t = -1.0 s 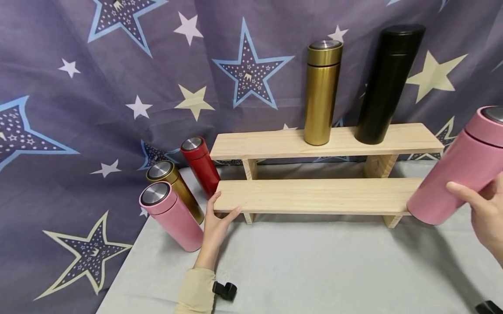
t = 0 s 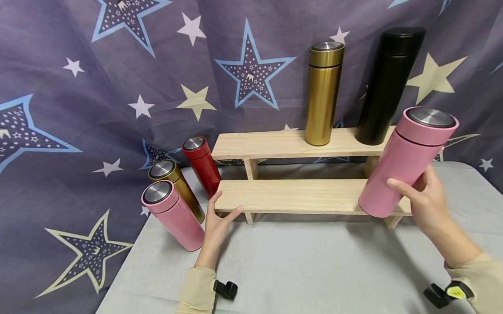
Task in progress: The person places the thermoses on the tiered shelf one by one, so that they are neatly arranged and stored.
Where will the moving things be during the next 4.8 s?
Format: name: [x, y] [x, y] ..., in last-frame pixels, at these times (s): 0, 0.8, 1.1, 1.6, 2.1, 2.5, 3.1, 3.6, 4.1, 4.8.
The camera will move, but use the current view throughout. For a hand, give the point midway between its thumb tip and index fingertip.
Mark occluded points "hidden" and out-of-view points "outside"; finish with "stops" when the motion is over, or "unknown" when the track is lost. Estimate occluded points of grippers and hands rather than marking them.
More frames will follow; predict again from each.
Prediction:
pink thermos: [405, 163] [354, 163] [339, 163] [326, 164] [311, 158] [300, 151] [287, 141] [284, 128] [286, 115] [276, 105]
right hand: [387, 167] [341, 166] [327, 167] [314, 168] [300, 162] [290, 154] [278, 145] [275, 132] [277, 119] [268, 107]

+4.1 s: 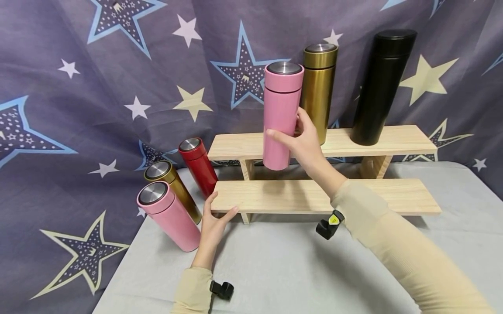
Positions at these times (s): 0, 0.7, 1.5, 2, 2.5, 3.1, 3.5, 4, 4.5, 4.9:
pink thermos: [281, 116] [270, 106] [263, 101] [267, 99] [263, 100] stops
right hand: [272, 120] [263, 108] [255, 100] [259, 98] [257, 100] [261, 106] [273, 118] [286, 136] [303, 148] [319, 161]

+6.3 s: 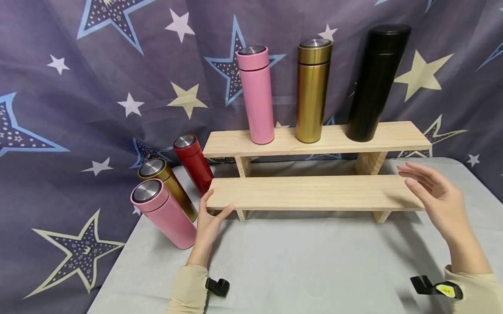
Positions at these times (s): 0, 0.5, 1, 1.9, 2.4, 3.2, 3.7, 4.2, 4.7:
left hand: [218, 197] [218, 197] [218, 197] [217, 197] [217, 196] [212, 202] [203, 225] [174, 235] [156, 230]
right hand: [399, 172] [410, 174] [418, 178] [410, 187] stops

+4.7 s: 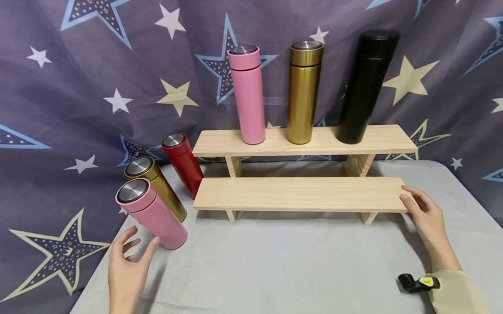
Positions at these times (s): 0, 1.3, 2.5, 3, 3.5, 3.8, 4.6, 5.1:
pink thermos: [153, 214] [154, 214] [155, 211] [179, 207] [206, 204] [224, 200] [279, 186] [298, 184]
left hand: [143, 231] [153, 215] [156, 214] [179, 210] [205, 206] [223, 202] [275, 189] [293, 187]

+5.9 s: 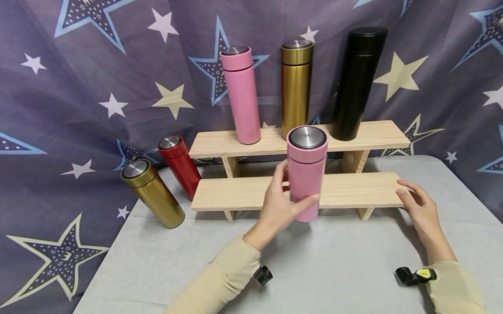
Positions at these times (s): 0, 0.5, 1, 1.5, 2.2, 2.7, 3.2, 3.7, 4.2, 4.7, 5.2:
pink thermos: [306, 174] [318, 168] [331, 162] [339, 155] [355, 150] stops
left hand: [301, 177] [312, 172] [325, 164] [333, 157] [347, 152] [348, 153] [348, 152] [344, 154] [334, 155] [310, 155] [284, 165]

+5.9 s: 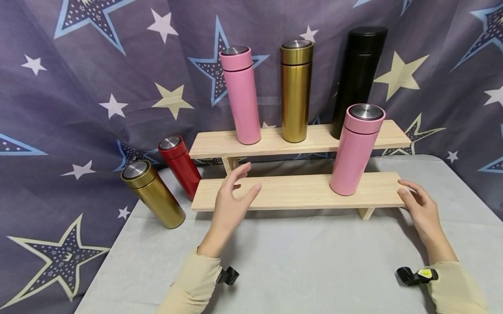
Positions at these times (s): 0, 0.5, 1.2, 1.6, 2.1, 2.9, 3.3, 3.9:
left hand: [251, 173] [230, 182] [198, 199] [183, 207] [161, 212] [142, 206] [142, 200] [148, 195]

